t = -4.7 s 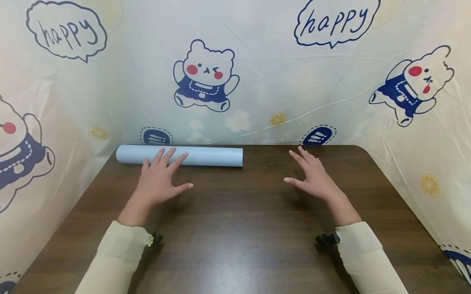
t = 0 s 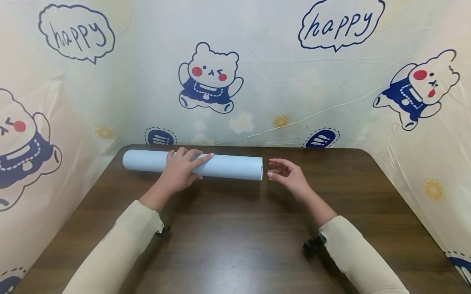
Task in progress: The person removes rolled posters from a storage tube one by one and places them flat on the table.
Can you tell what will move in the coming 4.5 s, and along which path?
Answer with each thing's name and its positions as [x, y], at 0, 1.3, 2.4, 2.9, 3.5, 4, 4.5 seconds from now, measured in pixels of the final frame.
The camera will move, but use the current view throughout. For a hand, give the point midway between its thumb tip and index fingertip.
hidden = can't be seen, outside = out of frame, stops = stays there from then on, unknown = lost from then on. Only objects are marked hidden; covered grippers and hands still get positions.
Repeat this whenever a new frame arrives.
light blue storage tube: [192, 164] [195, 170] [187, 172] [184, 172] [178, 174] [174, 176] [174, 177]
Max Verstappen racing poster: hidden [274, 179] [280, 179] [283, 177] [286, 178] stops
left hand: [200, 166] [205, 174] [196, 175] [193, 175] [188, 177] [185, 178] [185, 179]
right hand: [262, 168] [265, 170] [286, 171] [295, 169] [307, 168] [315, 167] [320, 168]

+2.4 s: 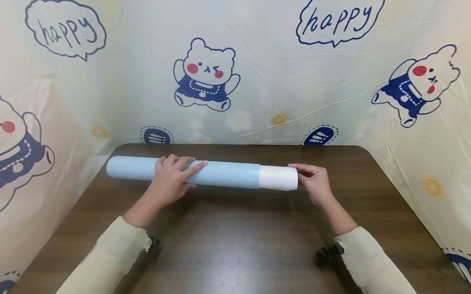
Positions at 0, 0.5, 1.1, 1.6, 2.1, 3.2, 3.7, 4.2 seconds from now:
light blue storage tube: [183, 171] [180, 172] [174, 175] [170, 176] stops
Max Verstappen racing poster: [278, 178] [281, 176] [285, 177] [286, 176] [288, 177] [293, 178] [297, 177] [301, 176]
left hand: [193, 174] [190, 174] [185, 177] [182, 178] [181, 179] stops
right hand: [284, 169] [293, 167] [305, 166] [314, 165] [319, 167] [335, 170] unknown

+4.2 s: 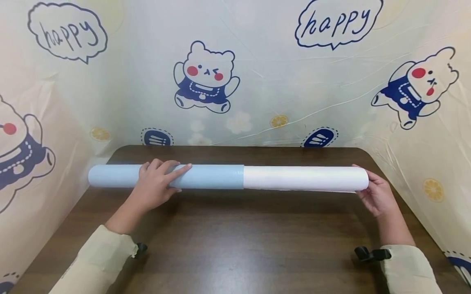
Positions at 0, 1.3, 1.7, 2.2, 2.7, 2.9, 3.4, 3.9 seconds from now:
light blue storage tube: [167, 176] [169, 174] [170, 175] [166, 176] [165, 176] [161, 176] [160, 173] [165, 164]
Max Verstappen racing poster: [301, 178] [302, 175] [301, 176] [308, 175] [314, 177] [317, 177] [325, 175] [325, 176]
left hand: [178, 178] [183, 176] [183, 177] [181, 178] [178, 177] [175, 176] [174, 173] [180, 164]
right hand: [352, 171] [286, 178] [286, 179] [292, 177] [305, 180] [313, 181] [321, 178] [320, 180]

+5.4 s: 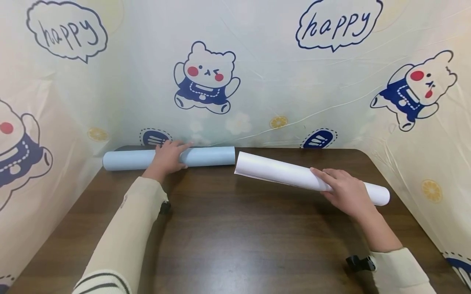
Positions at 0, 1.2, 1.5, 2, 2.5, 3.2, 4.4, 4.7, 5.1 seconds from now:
Max Verstappen racing poster: [314, 179] [299, 177] [281, 168] [249, 160] [257, 182] [266, 203] [274, 207] [273, 208] [270, 208]
left hand: [182, 154] [198, 163] [221, 170] [249, 165] [248, 169] [249, 182] [237, 187] [229, 187] [217, 187]
right hand: [311, 182] [301, 180] [284, 174] [257, 172] [257, 173] [259, 187] [272, 210] [279, 208] [284, 206]

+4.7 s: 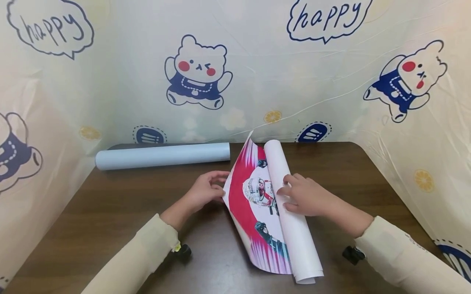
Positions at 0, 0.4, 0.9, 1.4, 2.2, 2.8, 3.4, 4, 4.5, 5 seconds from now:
Max Verstappen racing poster: [268, 203] [265, 203] [262, 204] [264, 204] [258, 204] [254, 208] [252, 212] [257, 213] [258, 212] [259, 207]
left hand: [223, 183] [211, 183] [198, 185] [192, 187] [169, 187] [162, 202] [153, 204] [154, 208] [154, 210] [151, 208]
right hand: [273, 202] [279, 200] [284, 201] [299, 196] [311, 198] [321, 203] [333, 198] [348, 201] [346, 200] [348, 195]

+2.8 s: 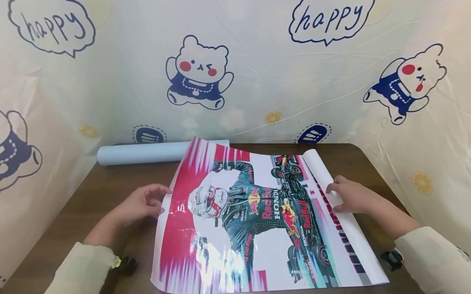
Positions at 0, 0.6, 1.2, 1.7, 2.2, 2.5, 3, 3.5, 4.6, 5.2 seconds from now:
Max Verstappen racing poster: [254, 208] [253, 213] [257, 213] [258, 212] [260, 207] [260, 209] [262, 213] [262, 210] [260, 217] [259, 217]
left hand: [162, 202] [153, 204] [155, 208] [155, 210] [151, 208] [152, 205] [152, 214] [154, 217] [151, 223] [155, 194]
right hand: [321, 204] [332, 199] [347, 202] [346, 201] [348, 197] [350, 193] [354, 198] [354, 200] [347, 204] [339, 188]

